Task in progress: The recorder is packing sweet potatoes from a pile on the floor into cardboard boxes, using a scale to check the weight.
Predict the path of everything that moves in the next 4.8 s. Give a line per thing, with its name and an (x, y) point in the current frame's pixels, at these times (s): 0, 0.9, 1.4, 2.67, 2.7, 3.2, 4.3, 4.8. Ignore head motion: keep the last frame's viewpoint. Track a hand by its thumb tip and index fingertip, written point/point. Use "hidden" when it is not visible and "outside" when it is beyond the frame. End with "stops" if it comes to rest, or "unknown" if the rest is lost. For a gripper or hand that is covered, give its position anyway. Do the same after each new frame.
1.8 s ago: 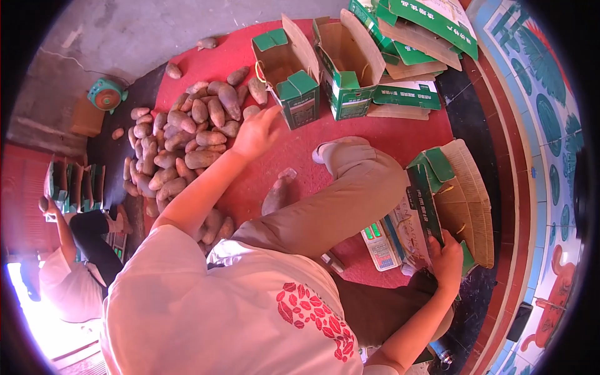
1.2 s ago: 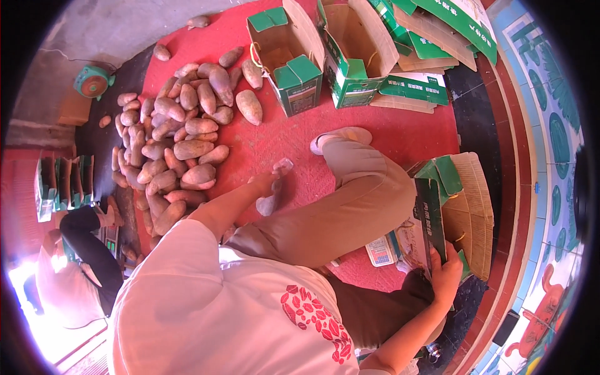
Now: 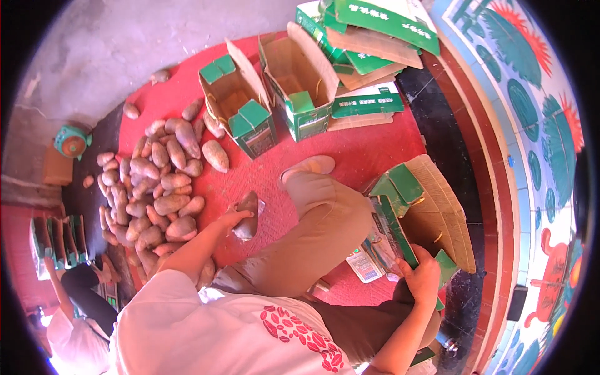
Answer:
green cardboard box with open flaps: (412, 228) (420, 243) (419, 234) (416, 232) (416, 231) (415, 228) (411, 234) (412, 233)
large tapered sweet potato: (247, 217) (435, 213) (415, 222) hidden hidden hidden hidden hidden
left hand: (255, 214)/(240, 203) (439, 229)/(448, 184) (409, 240)/(426, 202) (296, 178)/(298, 169) (284, 180)/(286, 172) (218, 235)/(216, 231) (201, 235)/(197, 226) (202, 233)/(191, 216)
right hand: (401, 261)/(412, 247) (395, 252)/(401, 248) (395, 252)/(398, 251) (398, 253)/(405, 250) (397, 252)/(405, 250) (401, 249)/(406, 245) (406, 260)/(410, 257) (405, 261)/(409, 260)

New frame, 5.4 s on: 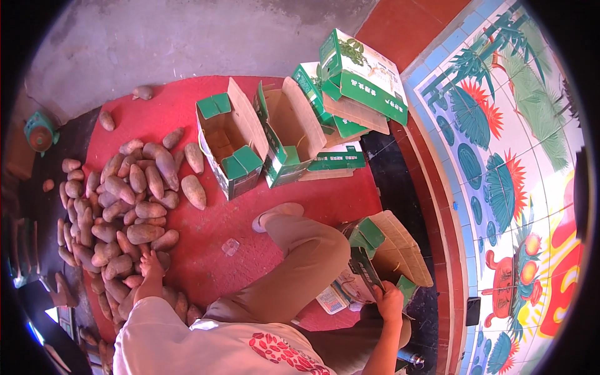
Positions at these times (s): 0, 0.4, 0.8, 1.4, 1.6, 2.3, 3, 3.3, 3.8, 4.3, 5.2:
plump oval sweet potato: (157, 261) (190, 274) (222, 245) (364, 225) (387, 250) (378, 267) hidden hidden hidden hidden hidden
long thick sweet potato: hidden (129, 303) (129, 303) (129, 303) (129, 303) (129, 303) (129, 303) (129, 303) (129, 303) (111, 287) (150, 232)
left hand: (165, 274)/(151, 252) (202, 277)/(189, 266) (231, 243)/(223, 245) (367, 237)/(364, 207) (385, 259)/(390, 231) (319, 226)/(324, 215) (171, 271)/(165, 261) (170, 278)/(156, 262) (159, 293)/(141, 275) (148, 285)/(136, 275) (172, 238)/(164, 229)
right hand: (377, 287)/(381, 287) (375, 285)/(379, 285) (373, 282)/(376, 281) (368, 277)/(369, 279) (367, 276)/(368, 278) (369, 278)/(372, 280) (378, 280)/(380, 278) (380, 280)/(382, 279) (380, 279)/(383, 279) (375, 283)/(379, 279) (365, 278)/(367, 278)

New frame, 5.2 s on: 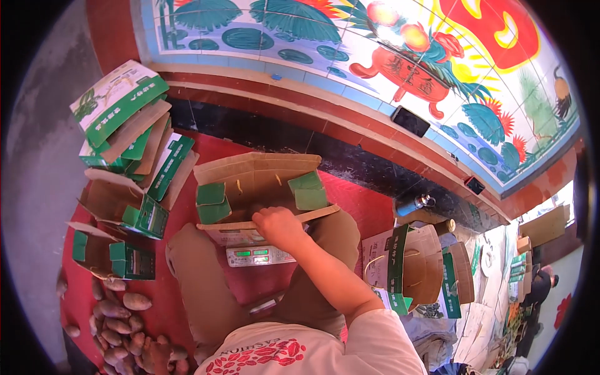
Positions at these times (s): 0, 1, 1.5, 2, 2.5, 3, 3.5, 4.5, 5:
long thick sweet potato: (153, 354) (190, 335) (187, 338) (163, 300) (156, 219) (245, 204) (261, 228) stops
left hand: (168, 340)/(161, 341) (198, 326)/(190, 328) (192, 325)/(189, 329) (168, 303)/(161, 300) (157, 243)/(136, 219) (247, 212)/(244, 186) (220, 210)/(215, 195) (207, 353)/(203, 353) (224, 373)/(212, 367)
right hand: (261, 225)/(264, 224) (265, 226)/(266, 224) (264, 226)/(265, 225) (270, 229)/(272, 226) (279, 216)/(285, 215) (287, 213)/(292, 213) (282, 217)/(288, 215) (295, 203)/(298, 204) (300, 198)/(302, 198)

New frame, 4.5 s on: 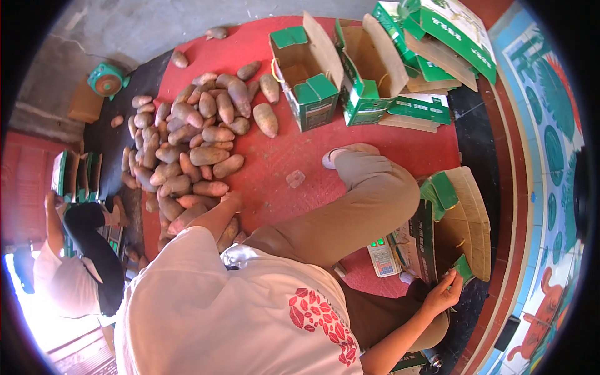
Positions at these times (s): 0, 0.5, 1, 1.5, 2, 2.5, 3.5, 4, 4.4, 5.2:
green cardboard box with open flaps: (441, 230) (441, 230) (439, 228) (445, 233) (451, 231) (452, 239) (451, 239) (449, 240) (448, 238) (456, 241)
thick reddish-brown sweet potato: (187, 217) (187, 217) (200, 219) (270, 188) (274, 193) (284, 169) (461, 236) (425, 214) (429, 215) (440, 218)
left hand: (244, 207)/(241, 201) (228, 230)/(229, 215) (227, 234)/(231, 215) (272, 200)/(269, 175) (275, 205)/(276, 178) (281, 180)/(274, 157) (437, 228)/(466, 216) (410, 214)/(430, 209) (423, 218)/(433, 205) (459, 184)/(460, 177)
right hand: (454, 271)/(452, 272) (458, 274)/(456, 273) (458, 271)/(455, 273) (452, 269)/(449, 271) (450, 266)/(448, 270) (443, 263)/(443, 268) (429, 252)/(431, 258) (427, 250)/(430, 256) (427, 250)/(430, 257) (464, 279)/(458, 282)

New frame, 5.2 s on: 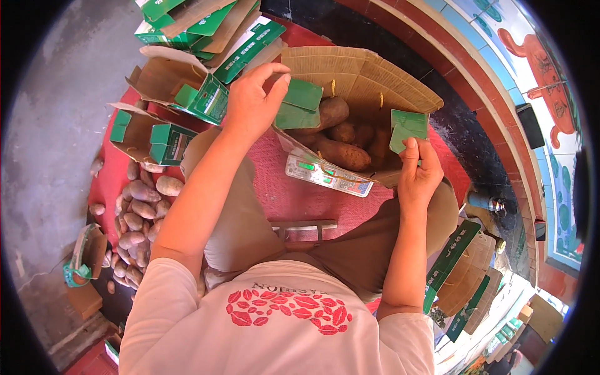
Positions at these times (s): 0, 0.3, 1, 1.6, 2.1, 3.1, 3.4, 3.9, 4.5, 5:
green cardboard box with open flaps: (352, 122) (347, 123) (342, 129) (343, 130) (344, 129) (346, 126) (342, 125) (343, 122) stops
left hand: (289, 78)/(287, 71) (278, 74)/(275, 70) (272, 66)/(273, 68) (274, 66)/(273, 69) (282, 71)/(277, 74) (290, 75)/(288, 77) (306, 79)/(299, 84) (322, 78)/(315, 84) (266, 59)/(271, 59) (204, 188)/(203, 190)
right hand: (410, 140)/(409, 147) (420, 139)/(415, 145) (435, 144)/(428, 145) (423, 140)/(419, 144) (417, 132)/(416, 138) (420, 139)/(417, 142) (417, 142)/(415, 144) (412, 141)/(411, 141) (404, 139)/(403, 143) (405, 141)/(404, 143)

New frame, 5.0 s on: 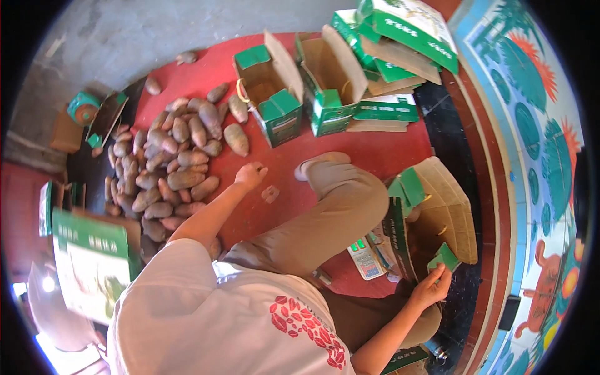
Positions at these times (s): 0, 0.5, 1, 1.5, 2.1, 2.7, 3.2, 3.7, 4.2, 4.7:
small oblong sweet potato: (205, 187) (205, 187) (205, 187) (205, 187) (205, 187) (201, 193) (245, 188) (263, 186) (243, 182) hidden
left hand: (268, 170)/(263, 169) (241, 221)/(238, 214) (227, 241)/(228, 228) (211, 228)/(212, 211) (213, 191)/(217, 179) (211, 198)/(213, 192) (238, 188)/(239, 175) (261, 189)/(261, 180) (252, 181)/(249, 175) (259, 182)/(255, 175)
right hand: (444, 266)/(440, 266) (449, 267)/(446, 266) (451, 266)/(448, 268) (451, 268)/(449, 268) (447, 270)/(445, 272) (432, 263)/(430, 269) (430, 260)/(430, 265) (437, 248)/(438, 251) (426, 238)/(427, 243) (425, 240)/(428, 243)

